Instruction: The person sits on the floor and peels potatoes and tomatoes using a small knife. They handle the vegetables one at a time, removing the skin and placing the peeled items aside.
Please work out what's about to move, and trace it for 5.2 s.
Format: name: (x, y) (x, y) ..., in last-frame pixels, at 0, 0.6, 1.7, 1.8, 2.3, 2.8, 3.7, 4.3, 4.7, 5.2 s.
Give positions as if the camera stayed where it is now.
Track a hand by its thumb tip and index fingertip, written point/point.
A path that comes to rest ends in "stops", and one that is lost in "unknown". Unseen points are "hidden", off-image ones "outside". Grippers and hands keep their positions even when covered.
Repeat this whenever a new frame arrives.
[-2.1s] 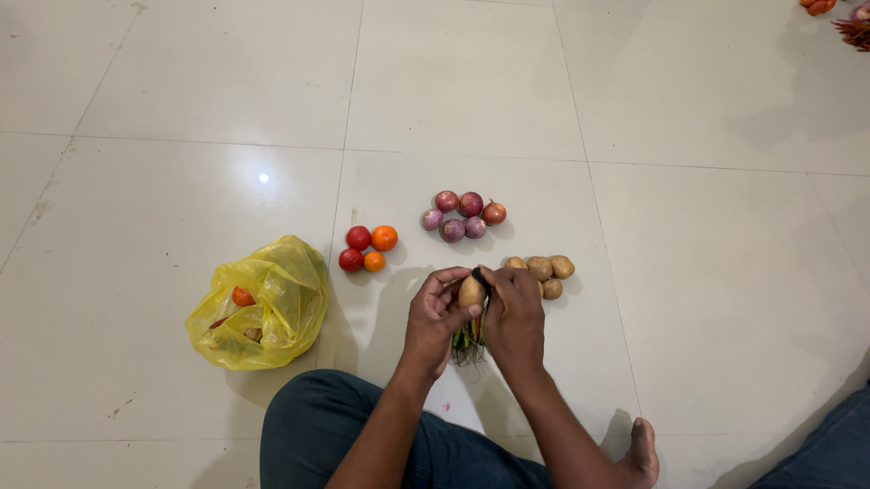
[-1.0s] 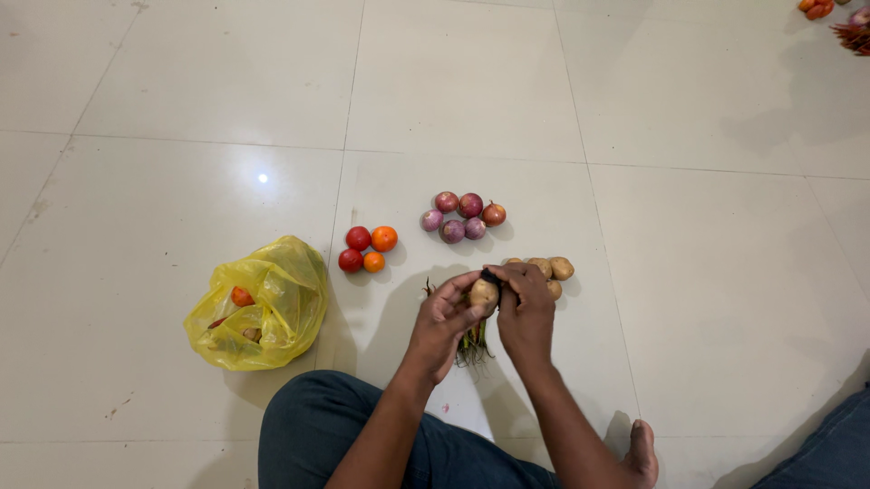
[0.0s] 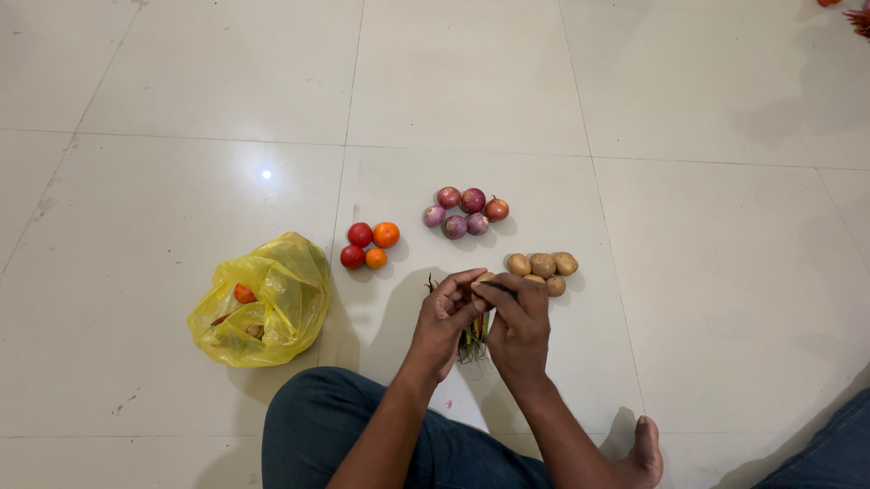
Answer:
brown potato: (483, 284) (453, 279) (547, 295) (559, 308) stops
small black scraping tool: (498, 288) (492, 303) (565, 299) (566, 281) (475, 352) hidden hidden hidden (482, 383) (488, 283)
orange tomato: (243, 293) (243, 293) (243, 293) (243, 293) (243, 293) (243, 293) (214, 291) (186, 289) (460, 275) (481, 274)
left hand: (485, 301)/(484, 272) (455, 289)/(451, 260) (472, 295)/(469, 281) (472, 296)/(469, 281) (421, 273)/(421, 255) (241, 316)/(249, 309) (237, 290)/(221, 284) (212, 276)/(168, 270) (448, 273)/(456, 254) (482, 287)/(481, 257)
right hand: (499, 300)/(482, 286) (498, 307)/(485, 275) (539, 290)/(580, 268) (546, 274)/(588, 243) (456, 352)/(468, 326) outside/(422, 484) outside/(418, 475) (423, 485)/(420, 475) (480, 390)/(478, 363) (499, 304)/(480, 290)

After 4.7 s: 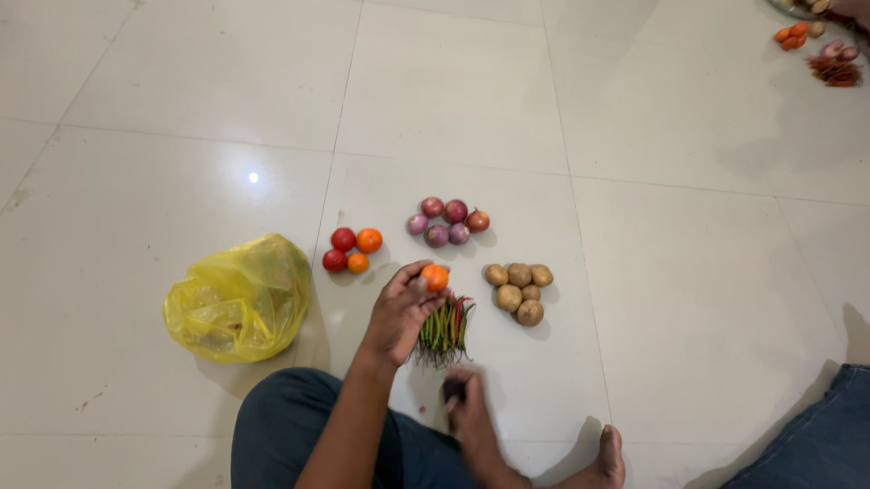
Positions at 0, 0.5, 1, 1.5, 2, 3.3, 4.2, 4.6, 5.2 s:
small black scraping tool: (453, 390) (460, 286) (474, 285) (478, 290) (480, 294) (472, 284) (485, 289) (475, 292) (473, 288)
orange tomato: (434, 278) (454, 278) (463, 292) (466, 295) (469, 295) (464, 284) (466, 288) stops
left hand: (422, 277)/(431, 260) (454, 291)/(454, 264) (469, 304)/(465, 277) (472, 310)/(466, 283) (469, 309)/(469, 279) (467, 303)/(465, 271) (465, 298)/(464, 277) (463, 299)/(455, 270) (465, 303)/(465, 277)
right hand: (451, 397)/(449, 370) (470, 307)/(452, 292) (488, 291)/(478, 272) (491, 297)/(481, 276) (494, 295)/(480, 278) (488, 295)/(475, 276) (501, 288)/(485, 271) (486, 296)/(480, 275) (487, 295)/(476, 276)

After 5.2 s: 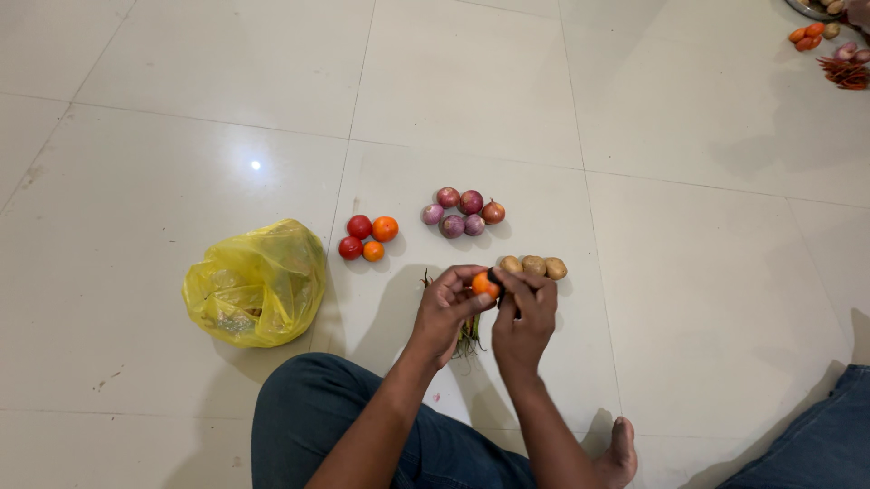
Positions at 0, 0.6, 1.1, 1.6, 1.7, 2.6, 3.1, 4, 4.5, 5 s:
small black scraping tool: (496, 283) (500, 289) (505, 289) (497, 299) (507, 298) (504, 289) (508, 280) (499, 281) (495, 286) (508, 289)
right hand: (510, 290)/(499, 271) (512, 289)/(498, 268) (502, 301)/(485, 285) (495, 311)/(477, 296) (504, 308)/(486, 292) (516, 286)/(503, 270) (516, 289)/(497, 268) (514, 287)/(500, 269) (508, 294)/(491, 279) (505, 299)/(486, 284)

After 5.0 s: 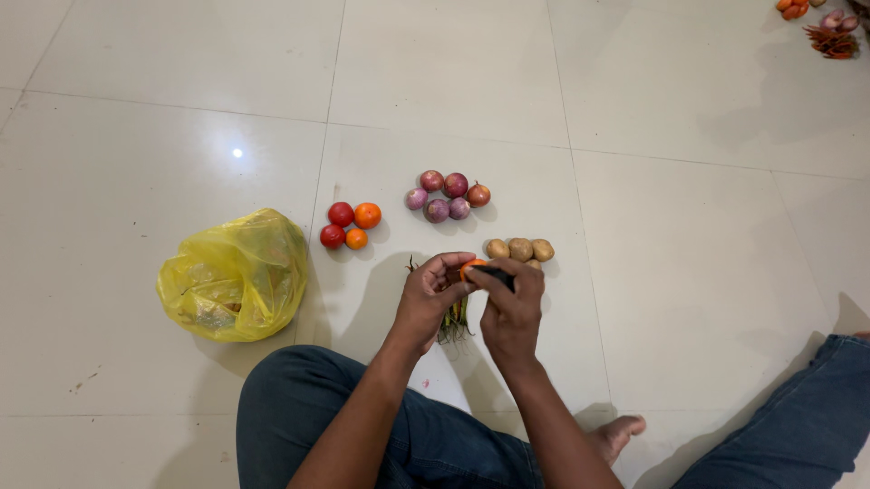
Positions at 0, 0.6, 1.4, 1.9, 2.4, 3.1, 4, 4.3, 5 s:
small black scraping tool: (495, 276) (491, 271) (480, 272) (475, 262) (484, 260) (491, 272) (523, 312) (601, 388) hidden
orange tomato: (473, 270) (477, 273) (466, 262) (462, 262) (466, 264) (466, 267) (504, 329) (581, 411) (644, 399)
left hand: (471, 284)/(473, 259) (471, 286)/(474, 257) (454, 268)/(467, 243) (457, 264)/(465, 242) (465, 274)/(465, 249) (477, 282)/(474, 251) (498, 340)/(505, 272) (451, 344)/(450, 296) (235, 454)/(219, 446)
right hand: (492, 285)/(473, 271) (501, 270)/(487, 258) (490, 279)/(479, 262) (486, 276)/(480, 257) (492, 270)/(486, 251) (489, 281)/(473, 268) (505, 348)/(497, 310) (576, 437)/(561, 390) (677, 433)/(643, 406)

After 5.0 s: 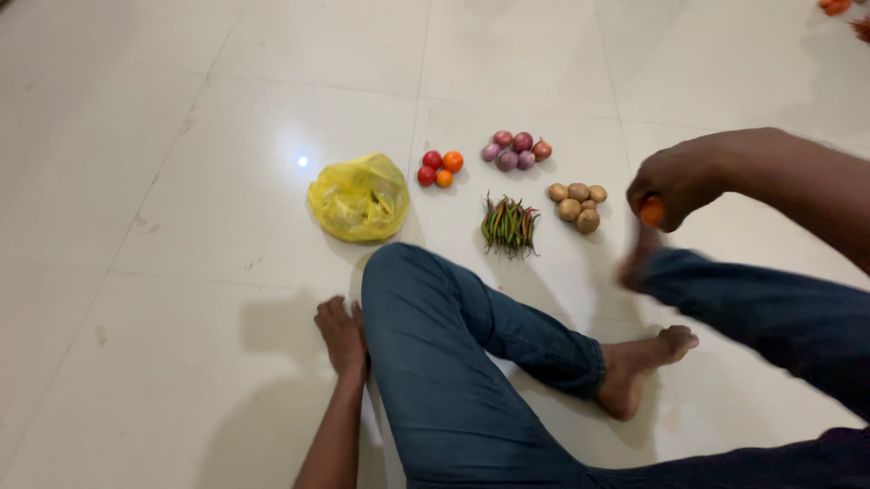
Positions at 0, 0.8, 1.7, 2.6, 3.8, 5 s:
small black scraping tool: hidden hidden hidden (530, 214) (513, 190) (521, 186)
orange tomato: (652, 213) (480, 319) (557, 223) (493, 191) (498, 198) (505, 195)
left hand: (355, 305)/(344, 300) (413, 321)/(407, 309) (553, 305)/(528, 298) (487, 189)/(486, 184) (510, 208)/(497, 188) (507, 199)/(503, 185)
right hand: (674, 227)/(653, 224) (482, 331)/(480, 316) (547, 227)/(548, 217) (527, 214)/(521, 198) (524, 201)/(514, 183) (530, 194)/(523, 180)

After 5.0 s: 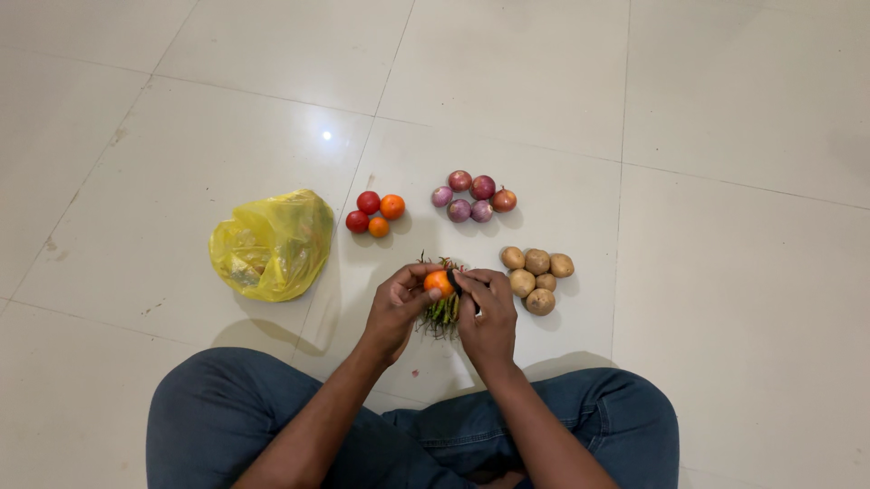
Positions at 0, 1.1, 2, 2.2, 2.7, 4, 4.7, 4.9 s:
left hand: (438, 292)/(440, 267) (443, 298)/(438, 271) (444, 303)/(439, 273) (444, 306)/(442, 275) (436, 291)/(432, 269) (448, 308)/(443, 275) (435, 295)/(429, 274) (437, 295)/(425, 275)
right hand: (466, 291)/(456, 274) (462, 301)/(447, 281) (467, 290)/(450, 272) (455, 306)/(434, 290) (464, 297)/(448, 278) (469, 295)/(452, 277) (462, 297)/(448, 276) (458, 301)/(446, 281)

